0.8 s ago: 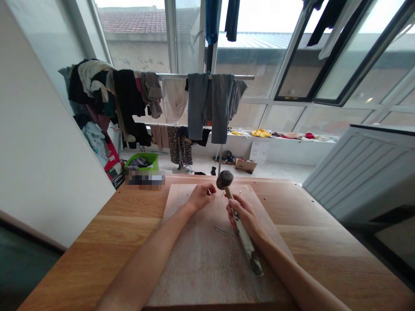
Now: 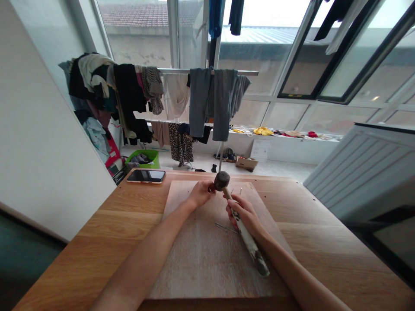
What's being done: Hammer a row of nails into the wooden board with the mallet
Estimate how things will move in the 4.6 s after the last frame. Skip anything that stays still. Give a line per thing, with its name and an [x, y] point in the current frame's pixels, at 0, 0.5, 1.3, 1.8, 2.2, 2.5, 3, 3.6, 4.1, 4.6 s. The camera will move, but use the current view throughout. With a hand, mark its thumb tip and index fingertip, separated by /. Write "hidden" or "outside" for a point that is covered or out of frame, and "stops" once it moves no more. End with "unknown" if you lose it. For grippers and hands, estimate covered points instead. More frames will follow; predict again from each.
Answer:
rubber mallet with white handle: [240, 222] [253, 215] [253, 215] [246, 216] [233, 219] [232, 220] [230, 222] [231, 222] [235, 219] [233, 218]
left hand: [213, 192]/[216, 193] [238, 222]/[235, 218] [226, 215]/[227, 214] [207, 189]/[208, 186] [208, 191]/[209, 189] [208, 191]/[211, 185] [206, 192]/[211, 186] [207, 194]/[208, 186] [215, 227]/[214, 222] [201, 187]/[204, 183]
right hand: [227, 200]/[225, 201] [246, 193]/[241, 189] [246, 192]/[241, 190] [236, 193]/[233, 191] [223, 196]/[219, 195] [221, 198]/[217, 195] [218, 200]/[214, 196] [220, 199]/[216, 197] [226, 197]/[222, 193] [224, 196]/[219, 193]

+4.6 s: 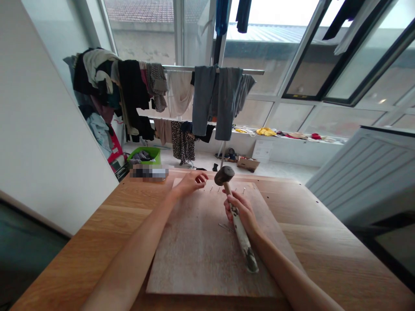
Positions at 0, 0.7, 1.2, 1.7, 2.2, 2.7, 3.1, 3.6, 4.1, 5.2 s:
rubber mallet with white handle: [237, 218] [230, 218] [229, 220] [240, 214] [242, 214] [241, 214] [234, 214] [221, 216] [217, 217] [223, 213]
left hand: [204, 185]/[207, 182] [204, 190]/[208, 186] [203, 190]/[208, 185] [218, 216]/[219, 213] [224, 233]/[222, 231] [209, 212]/[210, 211] [198, 183]/[197, 181] [199, 187]/[201, 184] [197, 189]/[201, 182] [207, 214]/[211, 208]
right hand: [228, 195]/[223, 192] [219, 197]/[214, 195] [216, 199]/[213, 198] [232, 191]/[228, 191] [235, 192]/[230, 190] [234, 192]/[229, 190] [225, 191]/[222, 190] [213, 193]/[210, 193] [208, 196]/[204, 197] [220, 190]/[217, 192]

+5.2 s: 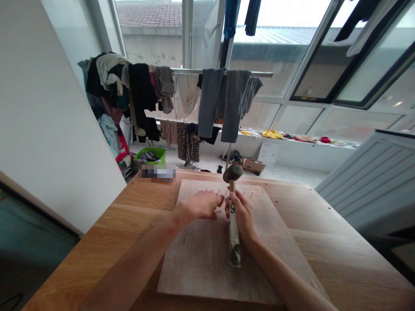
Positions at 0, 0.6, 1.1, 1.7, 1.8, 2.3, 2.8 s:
rubber mallet with white handle: [233, 215] [227, 219] [228, 219] [224, 222] [223, 221] [222, 221] [227, 219]
small steel nail: [218, 212] [198, 189] [199, 189] [200, 190] [199, 190] [199, 190] [203, 187]
left hand: [215, 216]/[220, 210] [195, 190]/[198, 190] [197, 191]/[200, 192] [198, 191]/[199, 191] [198, 191]/[200, 191] [197, 191]/[201, 192] [200, 193]/[201, 189]
right hand: [230, 192]/[227, 194] [220, 197]/[215, 196] [220, 198]/[214, 197] [213, 200]/[209, 200] [213, 200]/[209, 200] [210, 201]/[207, 202] [217, 198]/[213, 194]

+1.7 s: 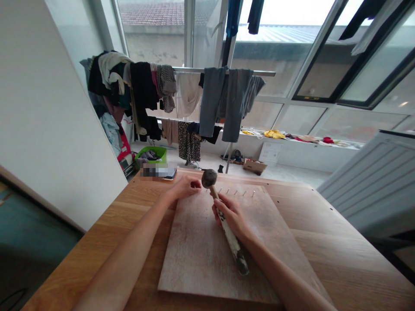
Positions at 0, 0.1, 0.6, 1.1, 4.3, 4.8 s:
rubber mallet with white handle: [224, 221] [224, 220] [222, 220] [228, 218] [249, 230] [249, 230]
left hand: [199, 190]/[200, 191] [199, 190]/[201, 190] [198, 190]/[201, 191] [200, 192]/[201, 189] [185, 241]/[192, 224] [212, 161]/[211, 162]
right hand: [214, 199]/[209, 199] [214, 199]/[209, 199] [211, 200]/[207, 201] [218, 197]/[214, 194] [331, 295]/[310, 273] [266, 159]/[264, 159]

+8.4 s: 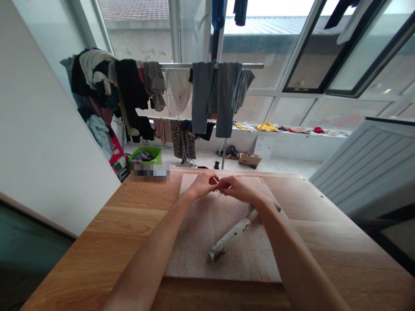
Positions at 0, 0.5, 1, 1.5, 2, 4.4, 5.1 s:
bunch of steel nails: [219, 191] [218, 191] [221, 196] [223, 206] stops
left hand: [221, 188]/[220, 185] [219, 191]/[221, 187] [220, 190]/[222, 187] [225, 187]/[226, 184] [220, 186]/[219, 183] [172, 262]/[177, 243] [233, 230]/[250, 212]
right hand: [224, 191]/[218, 193] [222, 190]/[218, 193] [216, 188]/[217, 190] [220, 180]/[220, 182] [225, 178]/[224, 178] [298, 260]/[290, 244] [280, 254]/[275, 235]

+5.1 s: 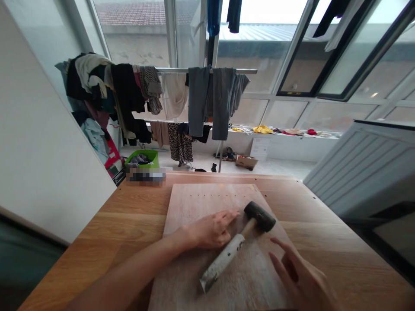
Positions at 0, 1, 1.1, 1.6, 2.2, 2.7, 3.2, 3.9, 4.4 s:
rubber mallet with white handle: [238, 241] [278, 223] [270, 212] [267, 206] [279, 197] [286, 205] [292, 202] [292, 207] [289, 208]
small steel nail: hidden hidden hidden hidden [239, 210] [250, 184] [249, 185] stops
left hand: [228, 234]/[244, 216] [204, 299]/[217, 250] [204, 289]/[217, 244] [220, 211]/[219, 205] [232, 209]/[231, 207] [249, 185]/[250, 182] [247, 185]/[248, 183] [247, 186]/[247, 182] [247, 186]/[246, 176]
right hand: [274, 257]/[269, 238] [258, 206]/[262, 195] [257, 199]/[258, 188] [246, 186]/[245, 188] [255, 185]/[258, 190] [257, 185]/[258, 189] [262, 178]/[264, 183] [260, 181]/[262, 188] [257, 184]/[259, 192]

